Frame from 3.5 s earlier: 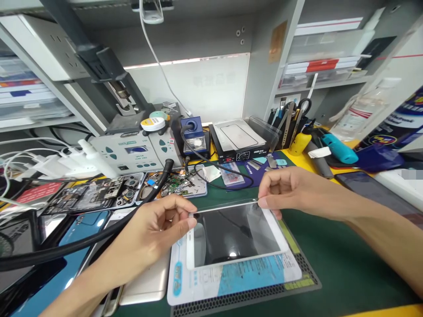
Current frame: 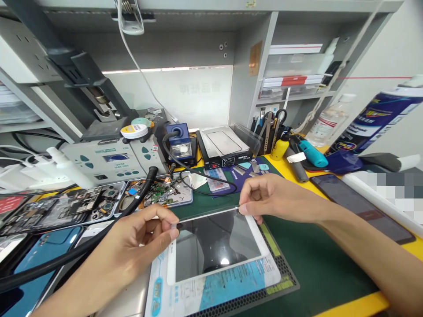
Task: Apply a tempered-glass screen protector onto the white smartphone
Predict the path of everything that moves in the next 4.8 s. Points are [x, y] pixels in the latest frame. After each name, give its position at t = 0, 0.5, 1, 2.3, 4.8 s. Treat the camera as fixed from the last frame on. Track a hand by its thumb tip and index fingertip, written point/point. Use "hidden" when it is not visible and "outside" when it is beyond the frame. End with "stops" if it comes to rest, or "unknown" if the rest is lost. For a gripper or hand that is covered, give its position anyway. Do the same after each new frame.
clear glass screen protector: [213, 243] [213, 244] [213, 244] [211, 245] [208, 230]
right hand: [240, 211]/[245, 211] [241, 214]/[246, 211] [241, 215]/[246, 212] [243, 209]/[250, 207] [293, 142]/[297, 138]

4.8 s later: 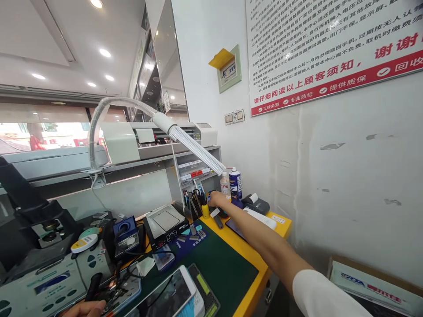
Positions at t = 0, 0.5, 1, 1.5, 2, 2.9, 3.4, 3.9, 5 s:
black squeegee card with grey edge: hidden hidden [210, 217] [201, 270] [190, 275] [165, 298] [155, 311] outside outside
right hand: [207, 204]/[210, 200] [209, 199]/[212, 195] [211, 217]/[215, 218] [191, 277]/[198, 263] [187, 280]/[185, 253] [158, 304]/[161, 272] [148, 314]/[153, 279] outside/[142, 290] outside/[124, 300]

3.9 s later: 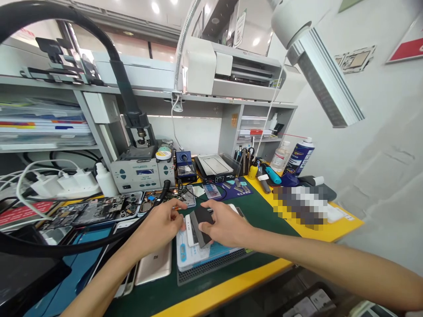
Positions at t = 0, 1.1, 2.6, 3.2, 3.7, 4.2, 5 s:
black squeegee card with grey edge: [202, 226] [193, 227] [221, 224] [223, 221] [235, 229] [233, 224] [238, 227]
left hand: [182, 218]/[187, 209] [178, 215]/[180, 214] [197, 258]/[211, 256] [198, 255]/[207, 258] [203, 255]/[217, 243] [205, 254]/[221, 240] [202, 254]/[221, 241]
right hand: [200, 226]/[200, 206] [189, 228]/[190, 205] [236, 231]/[231, 230] [232, 220]/[227, 219] [252, 240]/[244, 238] [246, 232]/[240, 228] [256, 239]/[243, 230]

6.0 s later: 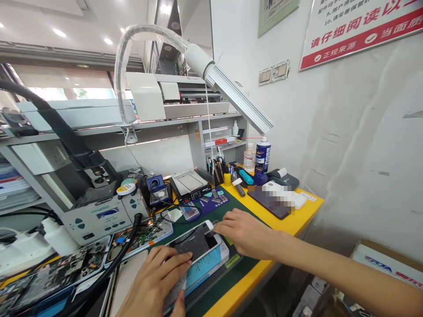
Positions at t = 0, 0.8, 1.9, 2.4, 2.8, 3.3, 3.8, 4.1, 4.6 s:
black squeegee card with grey edge: [211, 238] [216, 217] [213, 240] [207, 250] [226, 219] [221, 233] [220, 234] [215, 240] [191, 260]
left hand: [179, 284]/[195, 266] [181, 285]/[194, 267] [184, 269]/[185, 268] [183, 273]/[189, 268] [153, 251]/[156, 239] [152, 257]/[162, 243] [156, 259]/[166, 247] [158, 260]/[167, 255] [154, 265]/[159, 276]
right hand: [232, 235]/[215, 232] [223, 218]/[211, 216] [217, 240]/[223, 242] [209, 251]/[214, 255] [221, 215]/[224, 217] [216, 229]/[219, 230] [214, 232]/[211, 220] [210, 237]/[209, 224] [186, 257]/[189, 238]

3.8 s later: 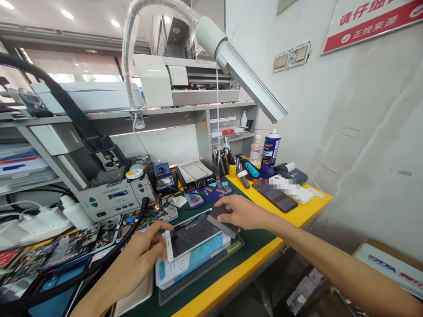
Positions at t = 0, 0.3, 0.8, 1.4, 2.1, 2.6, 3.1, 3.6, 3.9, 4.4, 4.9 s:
black squeegee card with grey edge: [223, 221] [218, 226] [194, 242] [179, 249] [216, 229] [189, 239] [171, 248] [174, 251] [175, 252] [174, 246] [175, 242]
left hand: [162, 239]/[171, 229] [164, 240]/[172, 236] [160, 243]/[164, 253] [158, 243]/[162, 257] [159, 244]/[163, 259] [156, 239]/[160, 254] [156, 238]/[159, 253] [153, 229]/[159, 238] [153, 230]/[158, 237] [153, 229]/[154, 238] [153, 229]/[154, 237]
right hand: [217, 219]/[214, 208] [213, 223]/[212, 212] [189, 239]/[193, 223] [176, 246]/[179, 231] [213, 223]/[212, 213] [188, 233]/[189, 220] [171, 239]/[173, 228] unknown

